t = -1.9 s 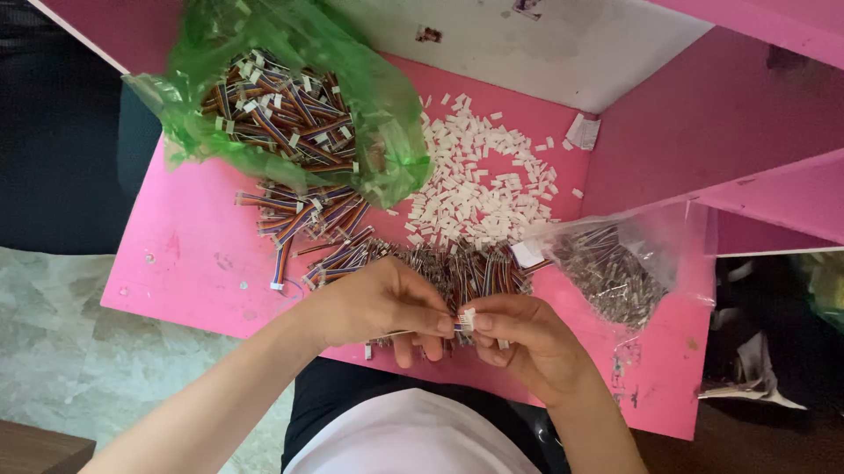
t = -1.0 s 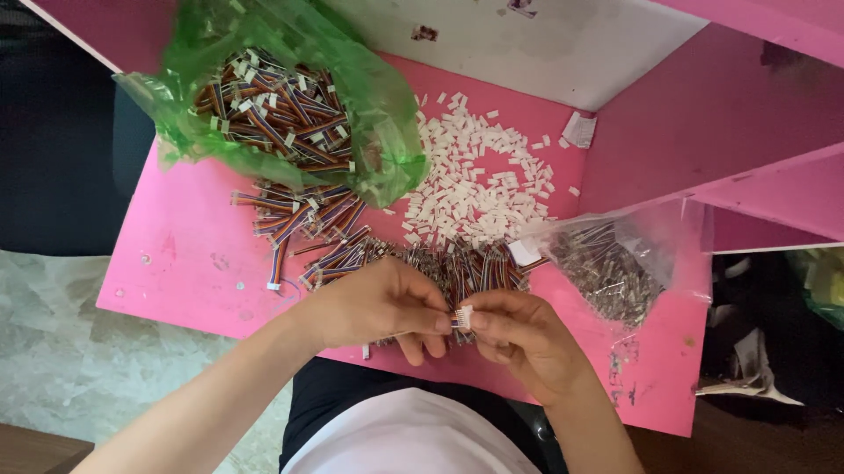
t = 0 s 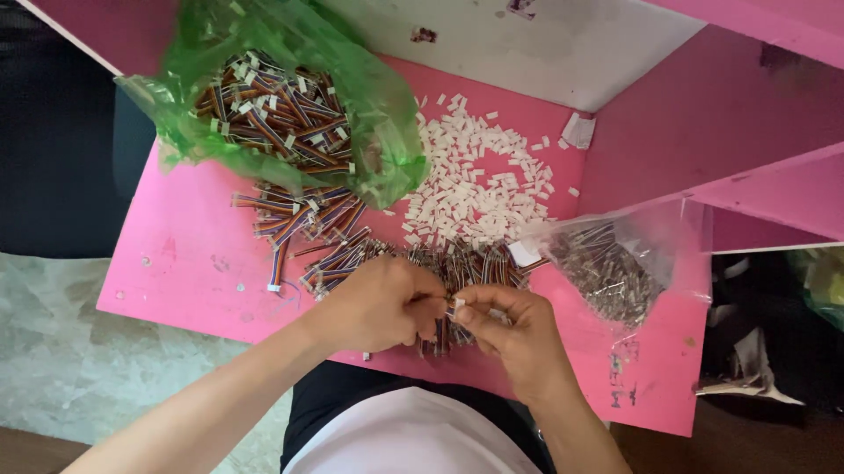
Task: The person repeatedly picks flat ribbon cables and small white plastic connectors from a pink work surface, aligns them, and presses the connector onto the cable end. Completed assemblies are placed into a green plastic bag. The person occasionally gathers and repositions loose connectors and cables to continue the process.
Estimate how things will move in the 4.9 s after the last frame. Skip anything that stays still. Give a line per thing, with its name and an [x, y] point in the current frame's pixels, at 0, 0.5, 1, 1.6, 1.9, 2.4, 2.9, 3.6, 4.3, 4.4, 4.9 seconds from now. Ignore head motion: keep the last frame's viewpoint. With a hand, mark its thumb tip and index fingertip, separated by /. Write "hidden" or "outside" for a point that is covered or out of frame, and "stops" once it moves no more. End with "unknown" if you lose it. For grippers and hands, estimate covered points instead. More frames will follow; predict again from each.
multicolored ribbon cable: [422, 303] [422, 305] [422, 297] [419, 296] [285, 225] [270, 222] stops
multicolored ribbon cable: hidden hidden hidden hidden hidden [466, 300] [455, 280] [460, 338] [437, 323] [421, 315] [428, 339]
small white plastic connector: [458, 305] [454, 306] [453, 298] [450, 299] [313, 211] [293, 207] stops
small white plastic connector: hidden hidden hidden hidden hidden hidden hidden hidden [467, 273] [450, 265] [470, 312]
left hand: [435, 309]/[428, 321] [433, 315]/[425, 328] [433, 308]/[422, 309] [431, 300]/[428, 308] [304, 224]/[304, 219] [414, 283]/[415, 274] [456, 277]/[470, 280] [468, 310]/[487, 312] [456, 288]/[468, 296] [438, 279]/[452, 289] [456, 323]/[466, 335]
right hand: [461, 316]/[458, 304] [455, 316]/[452, 302] [457, 308]/[454, 298] [452, 311]/[450, 300] [517, 300]/[515, 306] [461, 326]/[473, 325] [456, 320]/[453, 321] [493, 286]/[470, 290] [501, 282]/[470, 262] [498, 297]/[473, 265] [483, 305]/[462, 274]

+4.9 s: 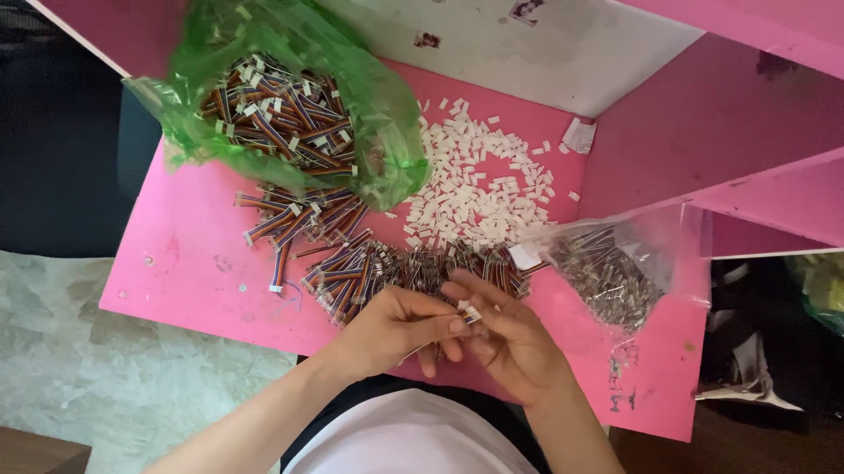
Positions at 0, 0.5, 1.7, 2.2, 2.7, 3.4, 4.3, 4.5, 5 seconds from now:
multicolored ribbon cable: [429, 340] [426, 343] [427, 310] [424, 302] [412, 300] [251, 223] stops
multicolored ribbon cable: hidden hidden hidden hidden hidden [489, 284] [471, 275] [462, 277] [449, 301]
small white plastic connector: [471, 313] [468, 328] [460, 305] [450, 302] [441, 300] [272, 203] stops
left hand: [456, 324]/[466, 336] [452, 338]/[460, 348] [449, 312]/[437, 333] [433, 316]/[429, 315] [422, 303]/[416, 303] [419, 281]/[421, 273] [474, 305]/[480, 291] [465, 288]/[483, 288] [449, 268]/[469, 272]
right hand: [483, 307]/[462, 276] [479, 323]/[465, 315] [463, 314]/[458, 302] [460, 307]/[456, 297] [457, 307]/[448, 303] [491, 304]/[494, 304] [484, 314]/[484, 344] [467, 322]/[460, 346] [452, 342]/[435, 339]

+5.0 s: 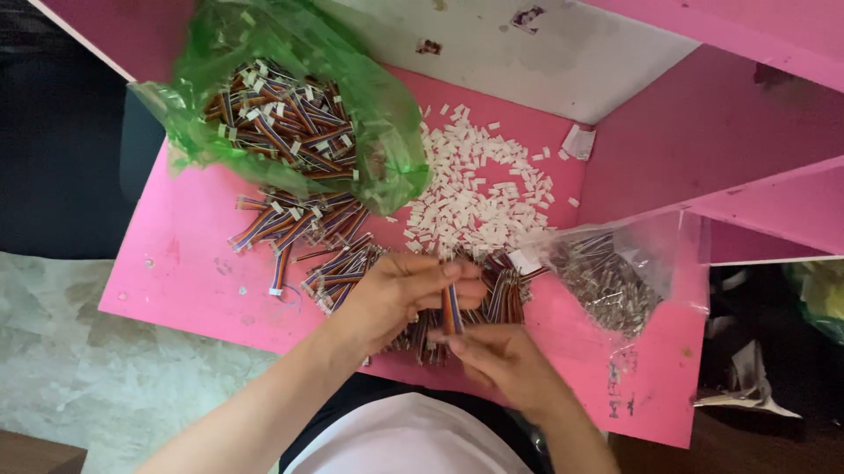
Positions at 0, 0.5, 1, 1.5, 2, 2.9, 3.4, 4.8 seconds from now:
multicolored ribbon cable: [451, 303] [451, 324] [428, 334] [425, 338] [412, 344] [412, 342] [414, 340] [438, 310]
small white plastic connector: hidden hidden [467, 302] [468, 315] [468, 330] [471, 333] [471, 330] [475, 305]
left hand: [451, 270]/[471, 274] [468, 305]/[482, 308] [451, 316]/[465, 324] [453, 327]/[462, 335] [445, 341]/[450, 353] [443, 338]/[449, 352] [448, 334]/[450, 346] [464, 306]/[456, 321]
right hand: [454, 344]/[436, 341] [495, 283]/[479, 290] [500, 300]/[482, 273] [491, 317]/[458, 304] [487, 333]/[469, 318] [489, 336]/[472, 321] [489, 332]/[473, 319] [485, 313]/[476, 299]

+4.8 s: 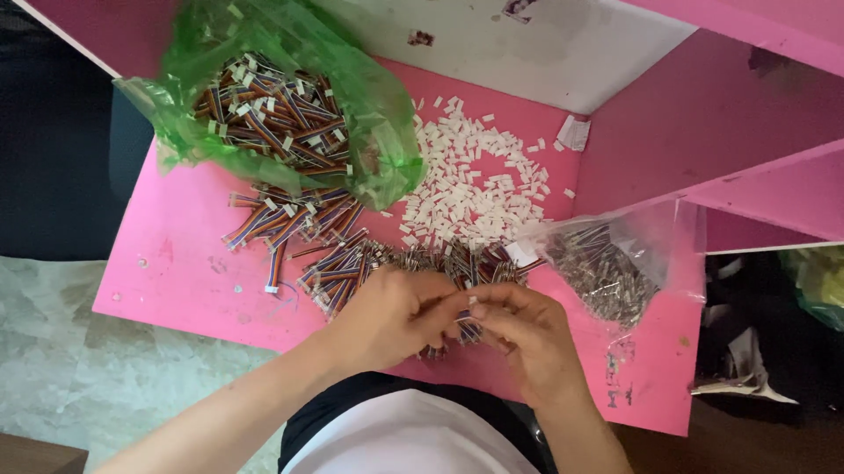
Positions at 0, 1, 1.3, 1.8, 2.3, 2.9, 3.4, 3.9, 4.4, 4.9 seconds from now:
multicolored ribbon cable: [435, 309] [432, 309] [422, 309] [425, 301] [266, 202] [246, 203] stops
multicolored ribbon cable: hidden hidden hidden hidden [515, 297] [517, 290] [466, 274] [453, 333] [427, 328] [421, 339]
small white plastic connector: [472, 303] [464, 305] [456, 309] [457, 298] [378, 251] [273, 189] stops
small white plastic connector: hidden hidden hidden hidden hidden hidden hidden hidden [468, 293] [468, 320]
left hand: [461, 305]/[453, 319] [443, 319]/[433, 321] [432, 310]/[427, 315] [441, 307]/[432, 309] [290, 209]/[284, 185] [433, 284]/[435, 273] [474, 303]/[487, 296] [478, 325]/[484, 337] [449, 299]/[464, 307] [445, 328]/[458, 335]
right hand: [482, 310]/[473, 297] [464, 317]/[462, 302] [458, 320]/[455, 303] [462, 312]/[458, 297] [510, 323]/[519, 325] [527, 318]/[520, 319] [474, 322]/[466, 340] [490, 289]/[471, 289] [492, 315]/[476, 276] [485, 336]/[471, 310]

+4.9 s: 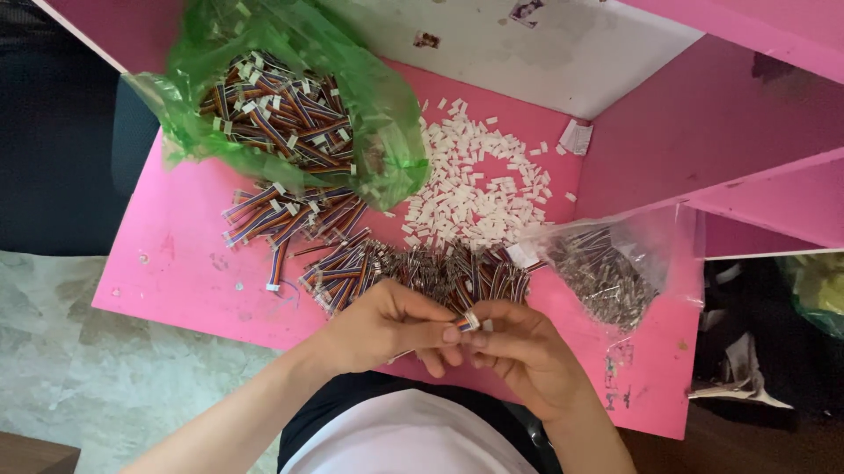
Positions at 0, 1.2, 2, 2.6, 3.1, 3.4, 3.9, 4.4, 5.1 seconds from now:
multicolored ribbon cable: [425, 340] [420, 336] [425, 335] [430, 320] [436, 322] [438, 315] [435, 313] [385, 272] [267, 220]
small white plastic connector: [471, 321] [470, 329] [471, 332] [467, 317] [477, 316] [476, 313] [469, 313] [423, 268] [304, 199]
left hand: [448, 329]/[462, 336] [444, 338]/[447, 351] [447, 340]/[452, 349] [449, 323]/[444, 334] [451, 310]/[455, 329] [453, 323]/[462, 324] [450, 322]/[445, 332] [392, 287]/[403, 274] [451, 304]/[457, 299]
right hand: [488, 338]/[475, 312] [490, 333]/[470, 313] [492, 333]/[475, 315] [472, 324]/[467, 311] [485, 321]/[475, 303] [486, 318]/[476, 301] [475, 319]/[469, 304] [493, 301]/[486, 286] [520, 319]/[515, 327]

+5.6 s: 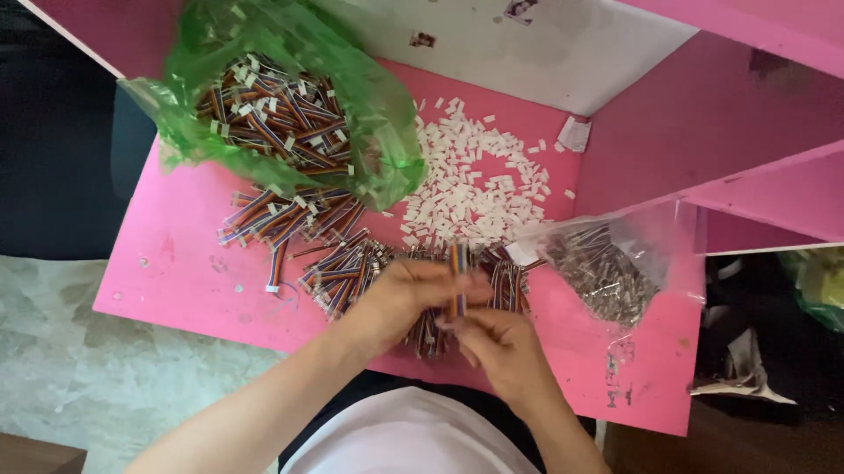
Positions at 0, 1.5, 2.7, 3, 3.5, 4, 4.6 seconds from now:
multicolored ribbon cable: [459, 279] [429, 337] [427, 332] [427, 326] [436, 316] [429, 310] [431, 281]
small white plastic connector: hidden [476, 322] [472, 325] [468, 324] [470, 312] [461, 308] [464, 291]
left hand: [469, 291]/[481, 294] [456, 328]/[467, 340] [457, 333]/[458, 345] [453, 333]/[451, 340] [446, 319]/[458, 334] [439, 315]/[434, 317] [441, 301]/[443, 296]
right hand: [460, 325]/[451, 342] [487, 328]/[467, 307] [493, 327]/[471, 310] [485, 330]/[472, 311] [481, 315]/[471, 300] [468, 316]/[463, 302] [476, 298]/[467, 284]

